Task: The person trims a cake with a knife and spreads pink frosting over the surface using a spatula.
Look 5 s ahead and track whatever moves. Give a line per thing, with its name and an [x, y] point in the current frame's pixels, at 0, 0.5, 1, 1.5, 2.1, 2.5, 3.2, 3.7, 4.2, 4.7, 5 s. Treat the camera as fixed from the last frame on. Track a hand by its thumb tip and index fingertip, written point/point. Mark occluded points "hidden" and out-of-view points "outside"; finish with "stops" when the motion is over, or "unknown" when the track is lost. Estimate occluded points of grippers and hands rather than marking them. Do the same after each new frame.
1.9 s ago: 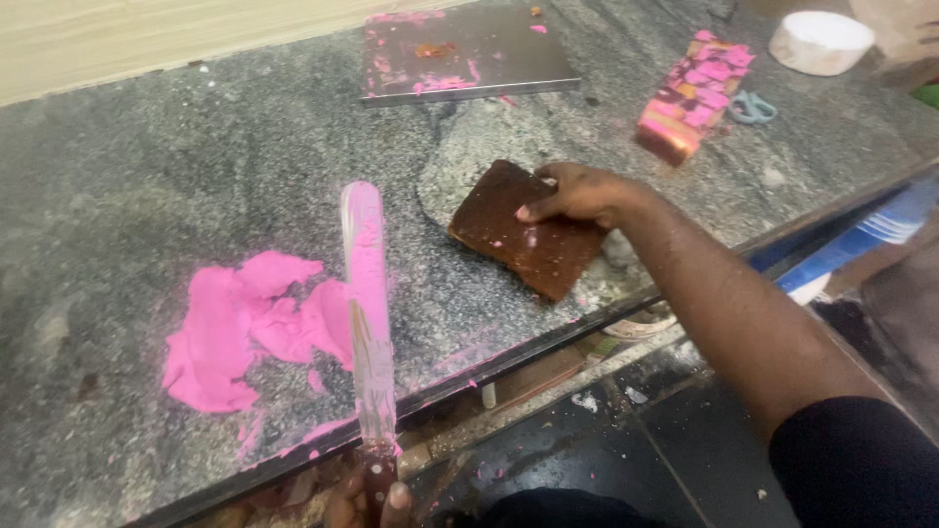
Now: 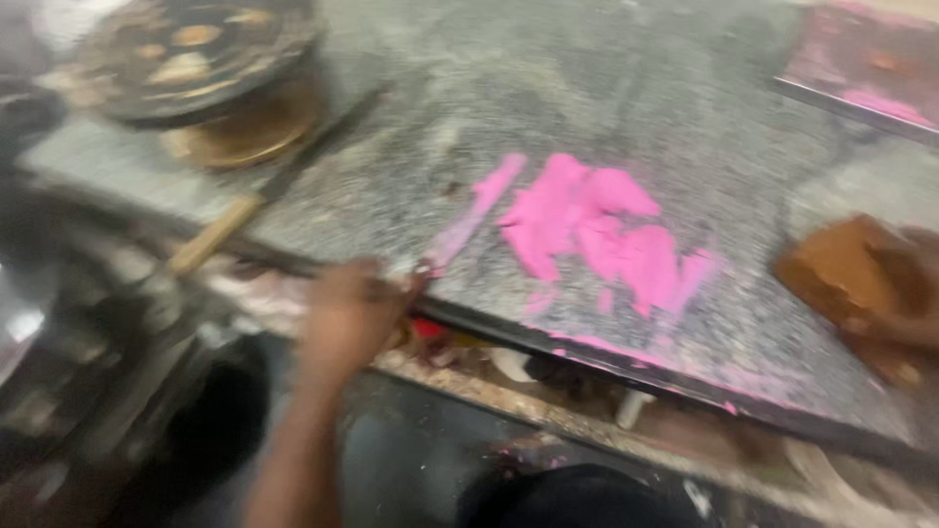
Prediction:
long knife with light wooden handle: [276, 185] [417, 236] [595, 301] [829, 386] [875, 375] [873, 356] [934, 365] [928, 370] [937, 383] outside [928, 375]
brown cake block: [858, 286] [867, 311] [861, 314] [852, 303] [850, 305] [860, 303] [868, 304] [856, 302] [847, 301] [837, 301] [844, 301]
right hand: [810, 320]/[841, 246] [889, 383]/outside outside [888, 311]/[885, 278] [831, 329]/[860, 257] [836, 335]/[872, 264] [909, 301]/[926, 258] [834, 341]/[894, 258] [821, 342]/[854, 259] [816, 349]/[842, 262] [820, 351]/[846, 262]

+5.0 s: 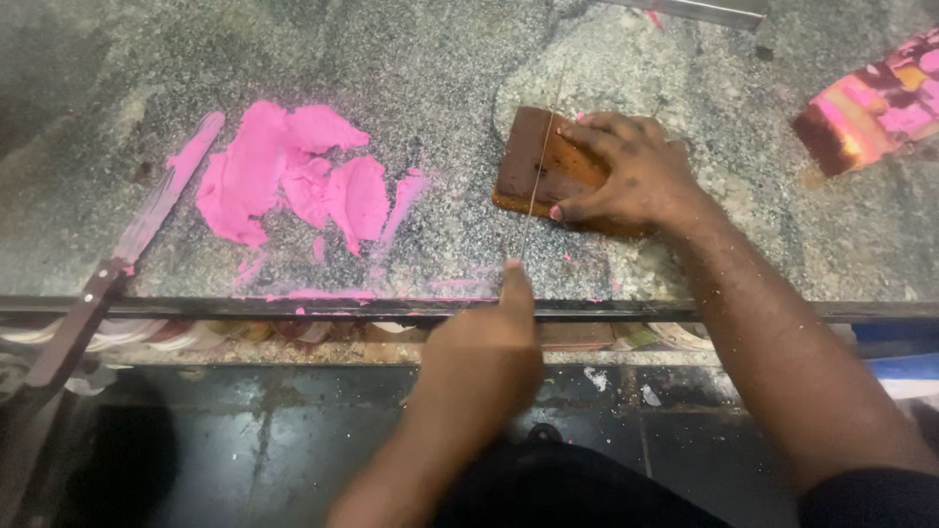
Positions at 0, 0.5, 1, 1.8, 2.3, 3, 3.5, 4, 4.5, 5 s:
long knife with light wooden handle: [525, 232] [525, 229] [514, 262] [517, 222] [526, 239] [576, 234] [617, 229] [621, 244] [516, 209] [428, 186]
brown cake block: [569, 170] [567, 170] [564, 169] [575, 172] [588, 174] [615, 172] [605, 174] [607, 171] [602, 198] [613, 202]
left hand: [510, 343]/[501, 265] [509, 335]/[504, 269] [504, 351]/[491, 298] [504, 298]/[500, 269] [512, 309]/[498, 283] [562, 301]/[544, 277] [602, 301]/[581, 278] [611, 301]/[597, 285] [512, 317]/[508, 268] [456, 317]/[431, 274]
right hand: [553, 226]/[569, 129] [554, 225]/[570, 129] [557, 219]/[574, 122] [608, 229]/[637, 126] [611, 234]/[641, 129] [624, 233]/[663, 121] [632, 235]/[662, 122] [640, 232]/[668, 123] [616, 255]/[636, 149] [561, 204]/[570, 116]

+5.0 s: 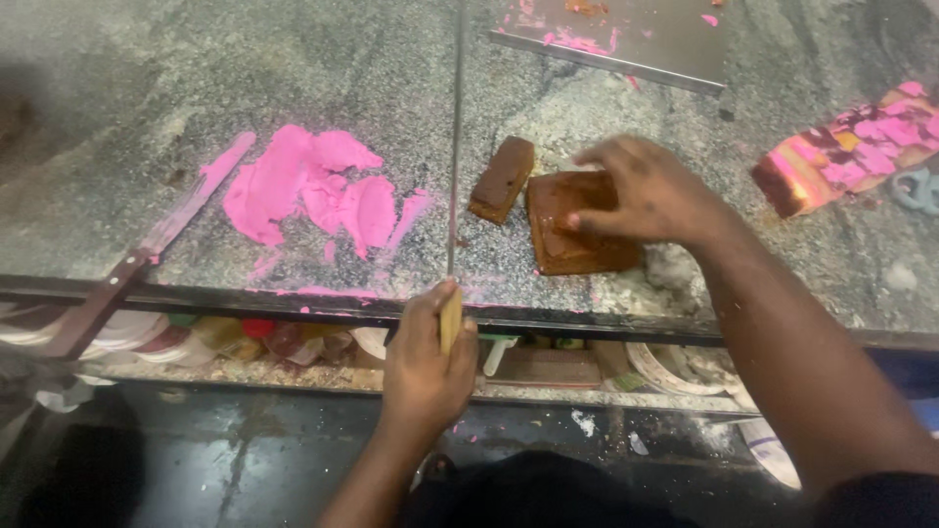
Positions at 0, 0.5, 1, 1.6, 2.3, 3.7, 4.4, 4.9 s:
long knife with light wooden handle: [453, 205] [364, 228] [459, 230] [483, 293] [508, 268] [489, 268] [496, 272] [511, 273]
thick dark cake slice: [502, 179] [583, 156] outside outside outside outside outside hidden
left hand: [467, 322]/[448, 281] [428, 380]/[388, 345] [505, 361]/[482, 318] [492, 389]/[477, 347] [505, 373]/[486, 328] [486, 381]/[465, 341] [478, 395]/[465, 350] [503, 363]/[486, 310]
right hand: [563, 235]/[573, 164] [577, 200]/[573, 130] outside [625, 275]/[609, 186] [616, 286]/[632, 223] [573, 275]/[624, 224] [661, 240]/[646, 190] [578, 260]/[572, 200]

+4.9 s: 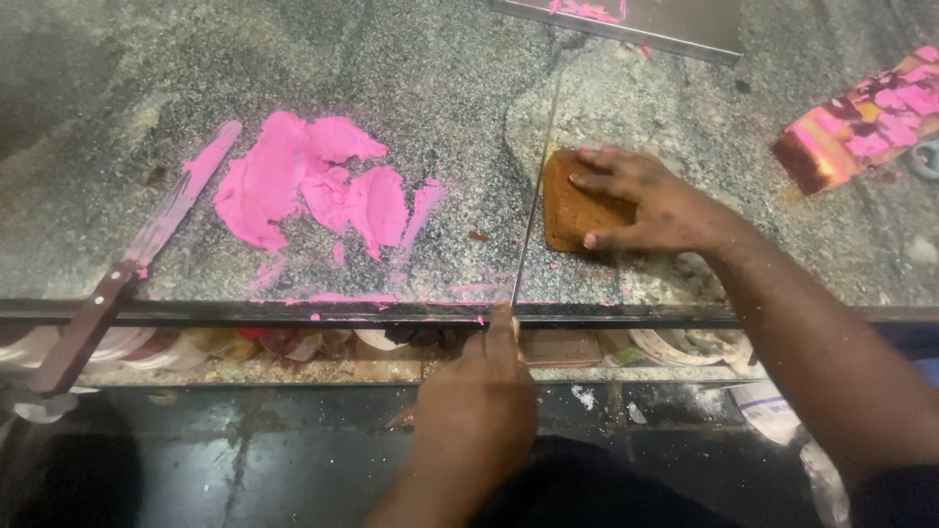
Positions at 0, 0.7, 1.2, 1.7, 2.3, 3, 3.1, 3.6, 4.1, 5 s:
long knife with light wooden handle: [521, 264] [552, 252] [559, 250] [558, 260] [556, 245] [546, 258] [542, 274] [518, 267] [423, 228] [494, 224]
thin cake slice: hidden hidden hidden hidden hidden [543, 195] [543, 195] [508, 193] [510, 194] outside
left hand: [517, 360]/[495, 304] [546, 361]/[532, 287] [558, 359]/[543, 287] [566, 356]/[545, 289] [555, 349]/[546, 284] [551, 351]/[547, 298] [546, 362]/[545, 310] [514, 380]/[495, 326] [453, 380]/[427, 343] [480, 370]/[461, 331]
right hand: [584, 242]/[574, 176] [573, 238]/[575, 182] [574, 237]/[574, 183] [573, 237]/[573, 185] [571, 243]/[571, 185] [572, 241]/[572, 182] [571, 240]/[572, 182] [572, 228]/[576, 180] [529, 210]/[486, 176] outside

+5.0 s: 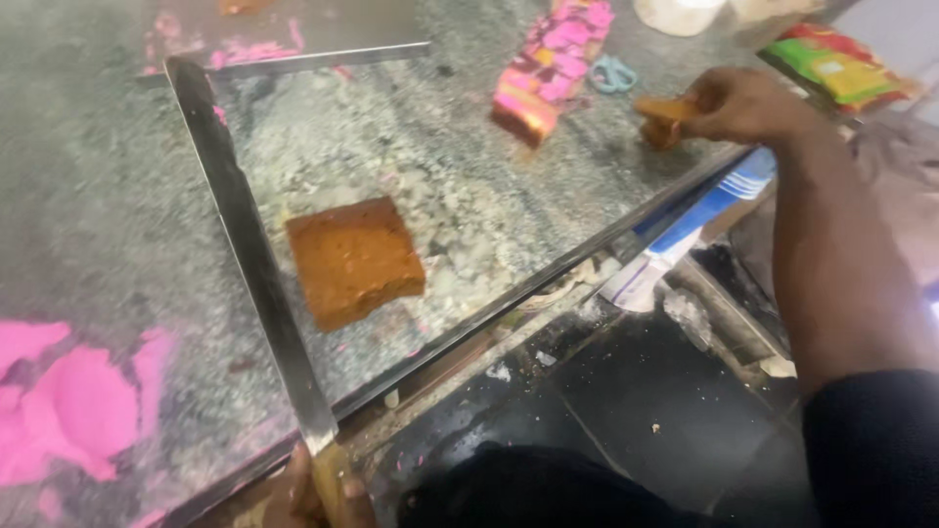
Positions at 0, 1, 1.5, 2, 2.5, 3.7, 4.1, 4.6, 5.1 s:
long knife with light wooden handle: [274, 315] [287, 370] [321, 346] [351, 342] [344, 348] [340, 327] [346, 329] [363, 364] [176, 410]
brown cake block: [355, 261] [368, 242] [377, 257] [379, 257] [374, 256] [378, 256] [376, 256] [391, 247] [363, 269]
left hand: [342, 470]/[304, 441] [381, 505]/[329, 488] [366, 470]/[324, 406] [396, 448]/[350, 390] [398, 446]/[353, 398] [383, 438]/[351, 376] [393, 434]/[357, 376] [402, 462]/[359, 403] outside/[236, 509]
right hand: [679, 133]/[690, 99] [354, 250]/[354, 204] [418, 312]/[363, 212] [391, 309]/[362, 229] [391, 309]/[365, 233] [398, 314]/[366, 238] [397, 314]/[366, 238] [415, 261]/[383, 203] [300, 233]/[260, 209]

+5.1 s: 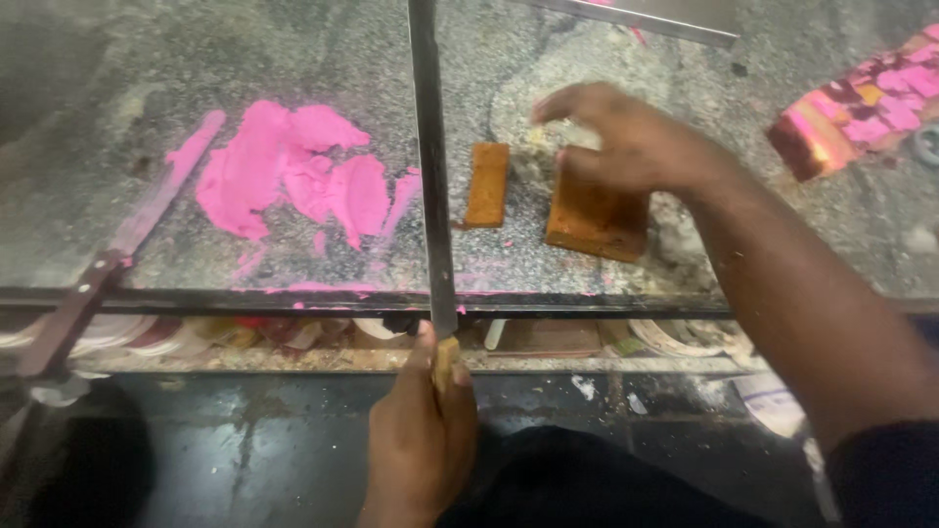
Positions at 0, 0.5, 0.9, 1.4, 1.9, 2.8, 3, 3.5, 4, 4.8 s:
long knife with light wooden handle: [437, 235] [409, 286] [445, 264] [439, 263] [343, 287] [412, 249] [426, 246] [436, 224] [471, 251] [444, 263]
brown cake block: [599, 210] [599, 210] [599, 210] [588, 209] [617, 199] [617, 199] [617, 199] [617, 199] [607, 190] [610, 161]
thin cake slice: [487, 185] [493, 185] [879, 137] [937, 207] stops
left hand: [461, 367]/[434, 326] [431, 421]/[403, 381] [451, 412]/[421, 367] [458, 415]/[431, 376] [411, 446]/[367, 413] [439, 410]/[408, 374] [448, 408]/[417, 369] [451, 400]/[433, 361] [472, 410]/[445, 373] [460, 405]/[433, 376]
right hand: [569, 157]/[549, 125] [532, 189]/[502, 163] [862, 182]/[909, 121] [596, 244]/[582, 177] [506, 247]/[493, 240] [525, 266]/[516, 261] [524, 277]/[518, 273] [936, 220]/outside [610, 225]/[609, 163] [645, 150]/[661, 123]

